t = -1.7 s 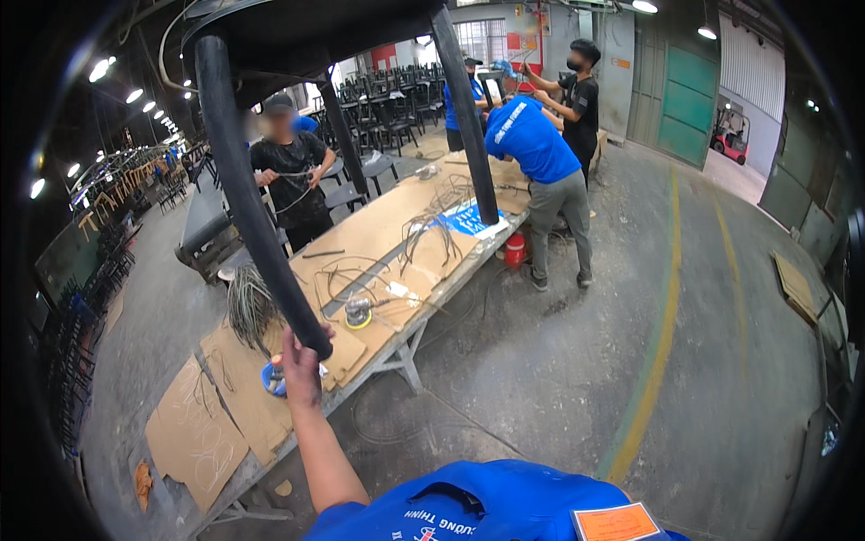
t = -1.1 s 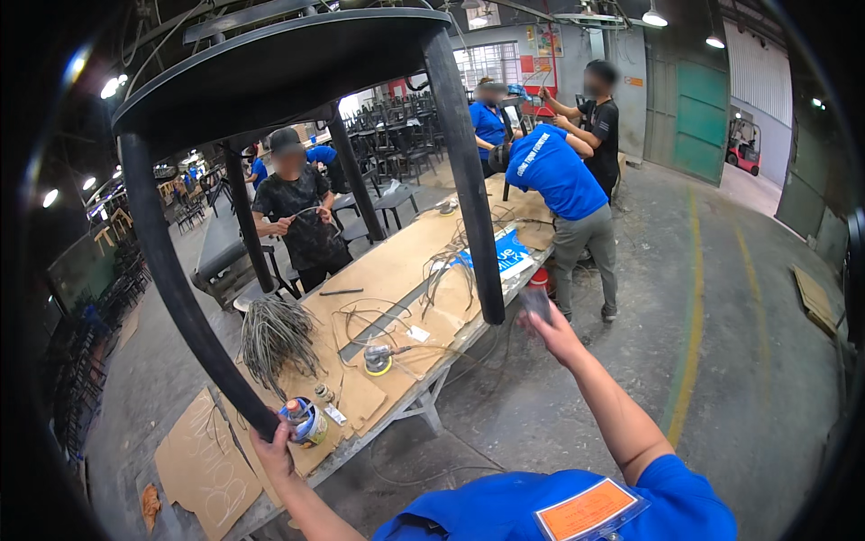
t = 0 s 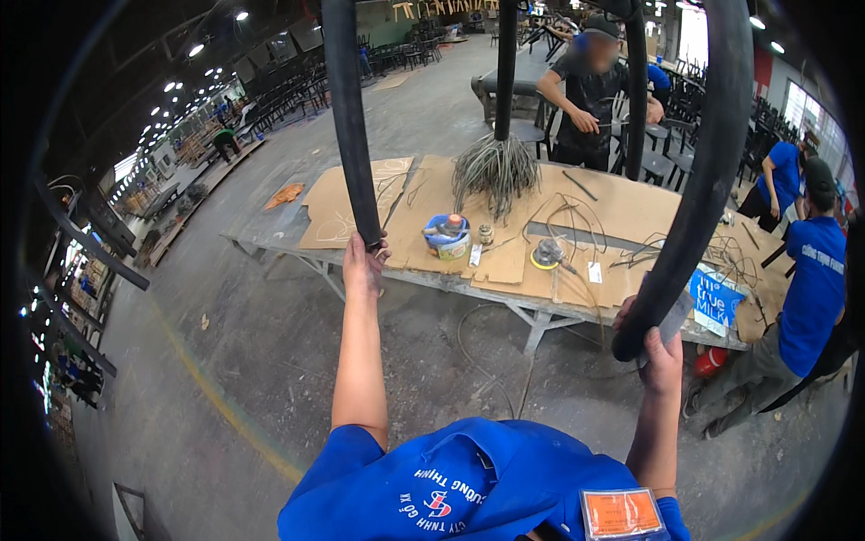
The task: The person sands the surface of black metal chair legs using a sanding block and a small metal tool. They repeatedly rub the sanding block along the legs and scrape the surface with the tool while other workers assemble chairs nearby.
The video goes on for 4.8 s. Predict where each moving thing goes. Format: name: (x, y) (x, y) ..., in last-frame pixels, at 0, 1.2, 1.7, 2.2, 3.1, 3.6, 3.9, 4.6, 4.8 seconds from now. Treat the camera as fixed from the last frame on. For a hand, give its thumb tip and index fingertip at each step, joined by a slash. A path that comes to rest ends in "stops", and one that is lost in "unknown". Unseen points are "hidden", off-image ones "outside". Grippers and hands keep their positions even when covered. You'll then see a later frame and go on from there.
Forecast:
black chair: (507, 54) (463, 150) (304, 171) (240, 163) (304, 125) (333, 139) (311, 138) (382, 102) (362, 116)
gray sanding pad: (672, 322) (568, 353) (559, 361) (543, 367) (413, 303) (435, 318) (415, 317) (488, 285) (514, 278)
left hand: (351, 237)/(368, 234) (454, 287)/(490, 266) (316, 318)/(370, 294) (285, 313)/(310, 284) (351, 285)/(385, 265) (391, 281)/(407, 255) (369, 290)/(389, 270) (381, 281)/(406, 261) (388, 285)/(399, 268)
right hand: (653, 331)/(635, 302) (560, 366)/(557, 350) (552, 375)/(550, 352) (546, 375)/(537, 350) (413, 345)/(426, 290) (416, 343)/(430, 286) (409, 352)/(416, 297) (494, 296)/(491, 263) (517, 287)/(516, 261)

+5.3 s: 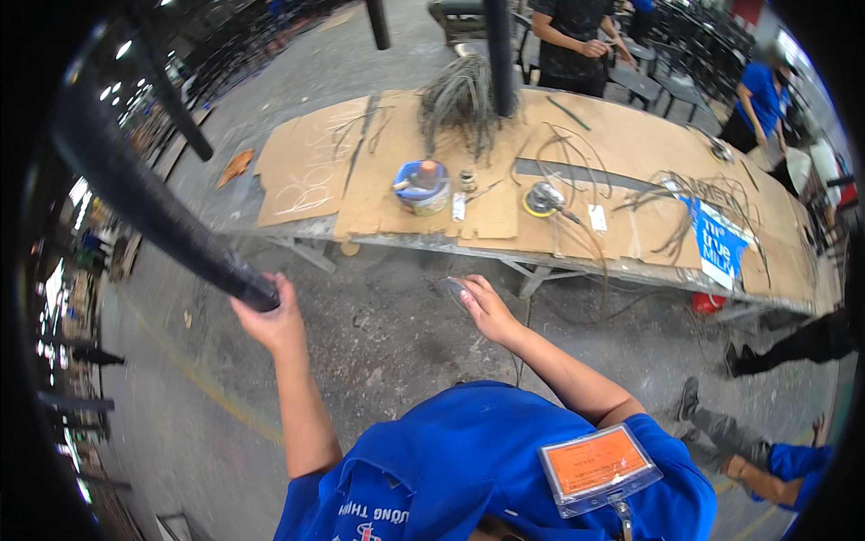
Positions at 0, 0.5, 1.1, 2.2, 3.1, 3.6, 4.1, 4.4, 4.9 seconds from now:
black chair: (155, 210) (175, 252) (262, 297) (241, 308) (232, 346) (212, 342) (215, 338) (217, 336) (216, 330)
gray sanding pad: (458, 289) (525, 252) (503, 225) stops
small metal scraper tool: (487, 188) (487, 188) (481, 191) (477, 183) (485, 188) (491, 195) (496, 189) (477, 168) (469, 167)
left hand: (279, 275)/(247, 274) (312, 262)/(288, 259) (385, 254)/(354, 258) (343, 278)/(314, 284) (353, 300)/(324, 307) (329, 301)/(303, 303) (318, 293)/(291, 300) (314, 290)/(285, 298) (308, 287)/(278, 296)
right hand: (463, 296)/(454, 281) (523, 250)/(529, 242) (482, 202)/(480, 195) (475, 191)/(473, 196) (480, 198)/(477, 200) (473, 194)/(472, 197) (483, 193)/(477, 193) (485, 179)/(482, 182) (475, 175)/(475, 176)

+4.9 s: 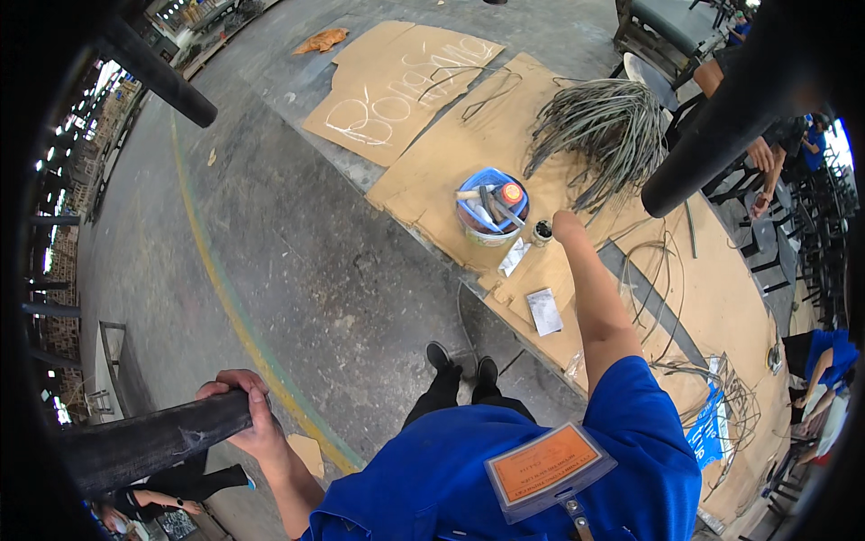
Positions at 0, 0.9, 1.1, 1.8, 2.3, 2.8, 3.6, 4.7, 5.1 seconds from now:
black chair: (155, 440) (144, 422) (139, 413) (119, 427) (112, 408) (112, 406) (95, 360) (72, 247) (72, 301)
small metal scraper tool: (556, 226) (548, 227) (548, 225) (539, 221) (542, 223) (544, 223) (553, 229) (363, 230) (236, 336)
left hand: (259, 387)/(223, 383) (248, 375)/(212, 370) (241, 373)/(208, 369) (239, 387)/(208, 384) (234, 374)/(205, 371) (233, 374)/(202, 369) (180, 348)/(158, 342) (223, 289)/(203, 283) (266, 351)/(239, 344)
right hand: (557, 226)/(556, 224) (550, 229)/(550, 227) (551, 228)/(550, 227) (541, 223)/(541, 220) (544, 229)/(542, 221) (547, 232)/(545, 219) (557, 238)/(553, 230) (401, 231)/(354, 228) (277, 296)/(222, 341)

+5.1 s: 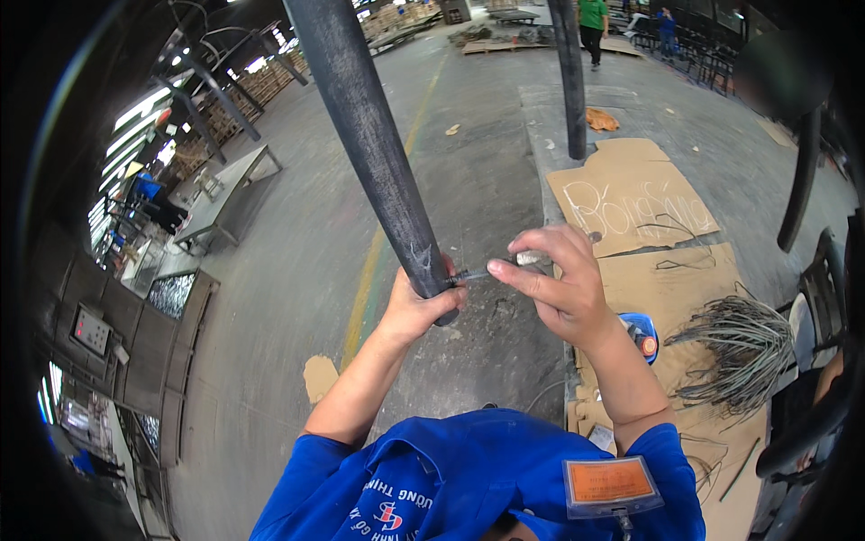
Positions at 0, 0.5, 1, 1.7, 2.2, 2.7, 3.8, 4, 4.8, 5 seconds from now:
black chair: (362, 128) (356, 179) (359, 182) (341, 183) (341, 174) (341, 171) (318, 124) (320, 116) (297, 69) (300, 72)
small metal scraper tool: (493, 269) (500, 260) (485, 307) (454, 297) (458, 294) (448, 283) (417, 224) (408, 206) (424, 164) (421, 147)
left hand: (462, 292)/(449, 273) (425, 303)/(441, 293) (358, 281)/(435, 284) (345, 278)/(417, 281) (340, 270)/(415, 278) (341, 260)/(408, 267) (316, 200)/(374, 216) (317, 189)/(372, 205) (335, 172)/(387, 190) (342, 173)/(394, 189)
right hand: (527, 274)/(495, 264) (520, 279)/(489, 265) (490, 318)/(468, 313) (470, 308)/(447, 302) (475, 304)/(446, 298) (463, 303)/(442, 294) (430, 228)/(401, 222) (421, 214)/(399, 208) (445, 152)/(427, 139) (440, 127)/(426, 113)

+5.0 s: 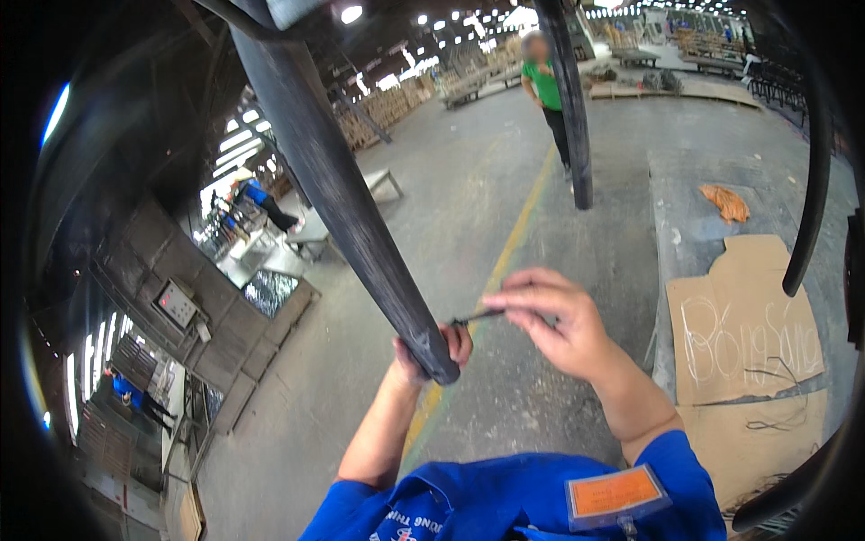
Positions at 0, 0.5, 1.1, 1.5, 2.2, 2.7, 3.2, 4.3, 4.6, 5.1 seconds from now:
black chair: (335, 189) (334, 181) (448, 190) (457, 178) (443, 172) (483, 143) (615, 209) (630, 167) (604, 216) (632, 248)
gray sanding pad: outside outside outside outside outside outside (589, 358) (608, 381) (592, 428) (674, 516)
small metal scraper tool: (493, 312) (550, 335) (652, 520) outside outside stops
left hand: (381, 348)/(453, 357) (406, 350)/(477, 351) (456, 273)/(499, 278) (468, 258)/(506, 267) (462, 260)/(505, 262) (485, 276)/(523, 270) (563, 342)/(571, 301) (597, 350)/(634, 310) (591, 356)/(639, 303) (604, 318)/(633, 291)
right hand: (511, 316)/(489, 303) (557, 344)/(553, 336) (658, 496)/(664, 494) outside outside outside (598, 366)/(616, 331) (586, 392)/(647, 389) (578, 410)/(642, 405) (673, 517)/(695, 508)

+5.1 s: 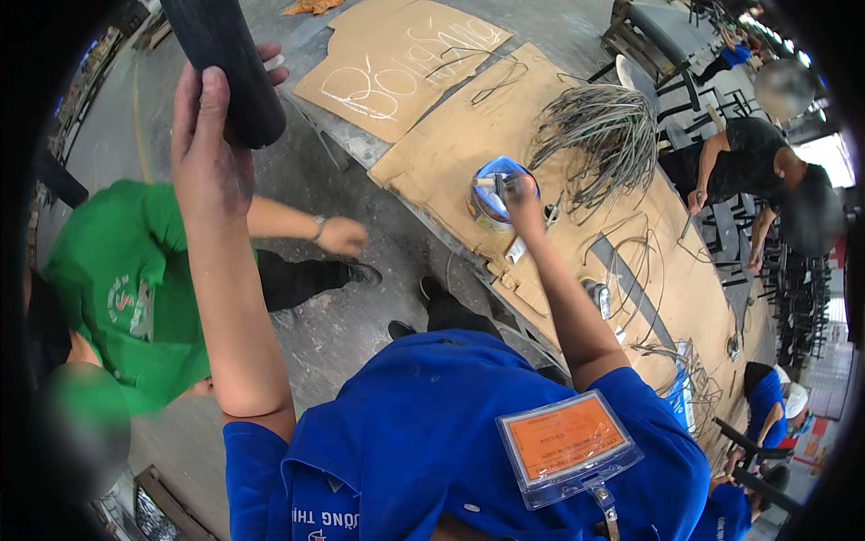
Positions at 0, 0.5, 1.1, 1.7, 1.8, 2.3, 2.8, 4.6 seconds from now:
black chair: (223, 54) (198, 42) hidden hidden hidden hidden hidden hidden
gray sanding pad: (506, 187) (533, 212) (511, 209) (535, 270) (534, 281) (543, 299) (545, 310) (520, 301)
left hand: (213, 68)/(231, 39) (241, 40)/(259, 22) (404, 209)/(382, 172) (415, 396)/(412, 386) (419, 405)/(415, 395) (423, 421)/(417, 408) (424, 423)/(418, 412) (420, 417)/(417, 407)
right hand: (505, 196)/(512, 173) (525, 199)/(524, 200) (501, 191)/(496, 192) (529, 261)/(521, 254) (530, 273)/(522, 264) (538, 294)/(531, 283) (537, 303)/(530, 293) (517, 286)/(499, 283)

